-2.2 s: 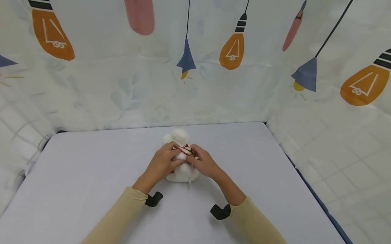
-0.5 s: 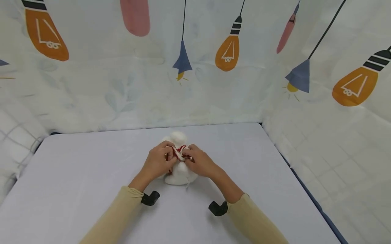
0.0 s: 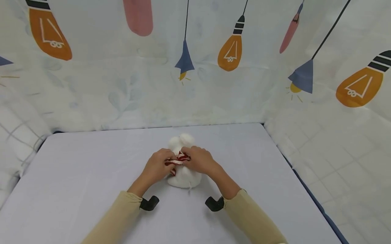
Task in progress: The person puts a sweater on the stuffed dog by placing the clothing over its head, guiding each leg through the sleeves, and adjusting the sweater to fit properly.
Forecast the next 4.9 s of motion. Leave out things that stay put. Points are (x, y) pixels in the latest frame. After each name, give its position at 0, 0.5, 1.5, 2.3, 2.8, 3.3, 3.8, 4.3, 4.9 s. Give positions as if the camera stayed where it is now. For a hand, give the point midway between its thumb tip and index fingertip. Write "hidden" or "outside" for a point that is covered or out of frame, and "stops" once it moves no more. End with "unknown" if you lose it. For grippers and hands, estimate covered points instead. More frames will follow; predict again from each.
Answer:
white stuffed dog: (183, 161) (184, 162) (186, 161) (185, 160) (186, 160) (190, 154) stops
red and white striped sweater: (178, 160) (180, 157) (189, 156) (181, 157) (180, 157) (184, 153) (183, 153) (185, 153) (181, 154)
left hand: (168, 164) (169, 163) (178, 162) (170, 165) (173, 163) (165, 164) (171, 159) (175, 159) (170, 155)
right hand: (176, 161) (176, 160) (182, 160) (180, 157) (181, 155) (189, 148) (190, 149) (189, 149) (185, 151)

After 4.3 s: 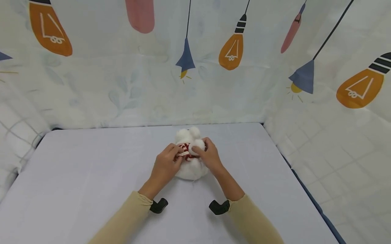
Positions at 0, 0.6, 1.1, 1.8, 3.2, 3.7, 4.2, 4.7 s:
white stuffed dog: (190, 154) (188, 154) (185, 136) (178, 150) (182, 145) stops
red and white striped sweater: (185, 152) (181, 153) (177, 147) (183, 157) (179, 153) stops
left hand: (175, 158) (170, 153) (170, 150) (159, 154) (168, 163) (167, 164) (172, 160) (172, 169)
right hand: (189, 147) (185, 150) (179, 158) (183, 151) (175, 161) (173, 161) (179, 130) (175, 127)

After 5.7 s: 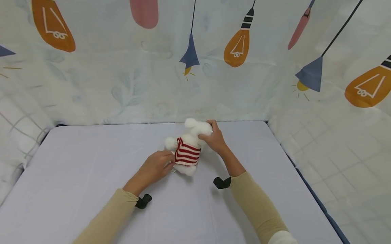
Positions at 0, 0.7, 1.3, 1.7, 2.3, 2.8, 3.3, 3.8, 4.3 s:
white stuffed dog: (190, 146) (189, 144) (194, 148) (194, 147) (194, 148) (197, 152) (196, 152) (193, 149) (195, 146)
red and white striped sweater: (187, 154) (186, 152) (187, 152) (187, 151) (187, 152) (197, 159) (196, 160) (195, 159) (197, 155)
left hand: (168, 166) (169, 158) (176, 163) (174, 160) (174, 163) (180, 168) (174, 154) (175, 154) (182, 158)
right hand: (195, 130) (190, 134) (195, 135) (195, 135) (196, 135) (198, 131) (194, 157) (194, 159) (193, 152)

